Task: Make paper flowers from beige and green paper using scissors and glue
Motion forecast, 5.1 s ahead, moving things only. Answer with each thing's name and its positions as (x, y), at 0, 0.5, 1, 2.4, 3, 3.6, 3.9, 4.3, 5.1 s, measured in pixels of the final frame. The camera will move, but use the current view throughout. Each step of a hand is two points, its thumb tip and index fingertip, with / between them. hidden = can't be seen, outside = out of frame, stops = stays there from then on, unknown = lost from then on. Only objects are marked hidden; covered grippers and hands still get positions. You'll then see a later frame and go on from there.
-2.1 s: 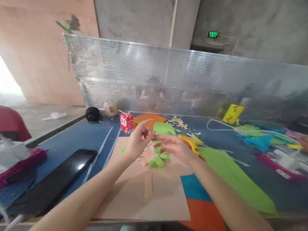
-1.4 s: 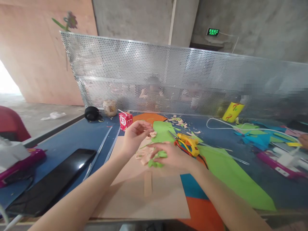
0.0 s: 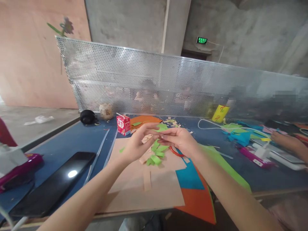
left hand: (157, 137)/(159, 128) (152, 133)/(151, 127) (161, 141)/(162, 137) (164, 149)/(174, 149) (165, 149)/(176, 147) (161, 143)/(169, 141) (160, 142)/(165, 140) (162, 145)/(164, 144) (150, 164)/(157, 147)
right hand: (162, 136)/(160, 133) (186, 132)/(188, 134) (190, 145)/(186, 144) (176, 147)/(174, 144) (184, 144)/(180, 142) (254, 199)/(258, 202) (254, 211)/(260, 212) (265, 218)/(261, 214) (169, 160)/(165, 156)

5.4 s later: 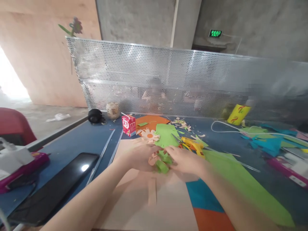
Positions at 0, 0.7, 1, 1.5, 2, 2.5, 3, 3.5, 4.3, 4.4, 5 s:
beige and green paper flower: (160, 160) (165, 151) (165, 151) (165, 153) (166, 153) (166, 154) (164, 157) (162, 154) (163, 158) stops
left hand: (157, 169)/(164, 152) (163, 156)/(165, 135) (162, 148)/(162, 135) (163, 151)/(162, 139) (163, 151)/(162, 139) (164, 153)/(164, 141) (159, 141)/(156, 135) (161, 145)/(157, 136) (166, 158)/(164, 138) (165, 158)/(164, 139) (153, 135)/(149, 129)
right hand: (170, 163)/(166, 157) (176, 141)/(173, 140) (175, 140)/(173, 136) (172, 147)/(171, 140) (171, 148)/(170, 141) (172, 147)/(170, 142) (171, 148)/(170, 144) (173, 146)/(169, 144) (172, 147)/(169, 145) (171, 147)/(169, 144) (170, 151)/(171, 143)

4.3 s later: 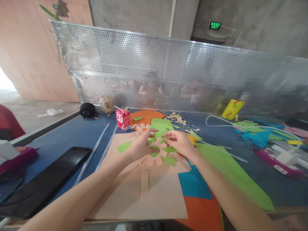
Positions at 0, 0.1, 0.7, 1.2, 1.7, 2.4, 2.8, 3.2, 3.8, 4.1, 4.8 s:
beige and green paper flower: (155, 151) (155, 151) (155, 151) (154, 145) (166, 125) (154, 128) (154, 129) (154, 129) (156, 130) (156, 131) (157, 133)
left hand: (159, 151)/(158, 132) (159, 151)/(158, 133) (146, 129)/(143, 123) (137, 122)/(135, 123) (143, 177)/(155, 167) (151, 132)/(147, 133) (153, 134)/(147, 135) (152, 134)/(148, 134) (153, 135)/(148, 136) (153, 136)/(148, 138) (153, 136)/(149, 138)
right hand: (165, 141)/(163, 139) (164, 141)/(162, 138) (164, 145)/(165, 137) (163, 144)/(164, 139) (172, 130)/(174, 125) (166, 137)/(166, 132) (166, 138)/(167, 134) (167, 137)/(168, 132) (166, 136)/(165, 135) (166, 135)/(166, 136) (163, 139)/(163, 138)

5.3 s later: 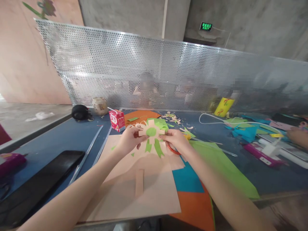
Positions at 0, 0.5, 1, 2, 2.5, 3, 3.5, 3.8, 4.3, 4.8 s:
left hand: (148, 137)/(145, 139) (149, 138)/(146, 138) (149, 138)/(146, 138) (149, 136)/(144, 137) (150, 135)/(143, 137) (149, 134)/(144, 136) (153, 138)/(146, 136) (153, 136)/(147, 136) (145, 130)/(140, 136) (144, 130)/(140, 134)
right hand: (159, 136)/(158, 135) (158, 136)/(160, 137) (159, 135)/(160, 136) (163, 130)/(164, 133) (161, 132)/(162, 132) (162, 129)/(162, 131) (159, 133)/(160, 131) (159, 134)/(160, 132) (169, 123)/(170, 129) (166, 127)/(170, 129)

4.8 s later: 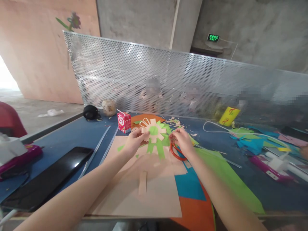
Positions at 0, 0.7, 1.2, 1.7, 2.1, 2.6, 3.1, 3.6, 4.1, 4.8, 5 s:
beige and green paper flower: (154, 131) (153, 129) (152, 129) (152, 129) (157, 133) (156, 132) (158, 134) (159, 136) (157, 133) (139, 120) (134, 118)
left hand: (151, 133)/(146, 136) (148, 132)/(146, 134) (147, 131)/(145, 134) (148, 133)/(146, 134) (154, 137)/(151, 136) (153, 136)/(151, 135) (154, 137)/(153, 135) (155, 139)/(154, 138) (153, 137)/(150, 136) (137, 124)/(135, 125) (132, 122)/(130, 121)
right hand: (171, 131)/(175, 133) (172, 130)/(172, 132) (171, 131)/(171, 133) (170, 132)/(173, 133) (163, 138)/(162, 136) (165, 137)/(169, 135) (166, 136)/(166, 131) (164, 140)/(166, 136) (167, 137)/(168, 133) (175, 131)/(178, 133) (174, 132)/(178, 133)

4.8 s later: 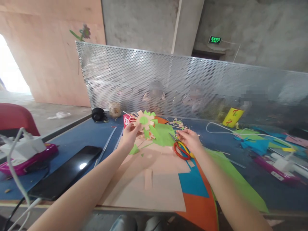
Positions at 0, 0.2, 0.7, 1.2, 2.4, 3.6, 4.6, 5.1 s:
beige and green paper flower: (144, 121) (140, 119) (135, 116) (151, 123) (170, 128) (162, 131) (156, 126) (142, 115)
left hand: (142, 124)/(140, 125) (138, 122)/(136, 121) (136, 121)/(132, 119) (149, 129)/(145, 128) (145, 126)/(142, 126) (156, 136)/(155, 138) (152, 131)/(149, 135) (138, 121)/(137, 121)
right hand: (178, 131)/(181, 133) (178, 132)/(181, 133) (173, 134)/(179, 136) (174, 131)/(171, 131) (177, 131)/(177, 128) (173, 133)/(172, 132) (170, 137)/(169, 135) (170, 139)/(170, 136)

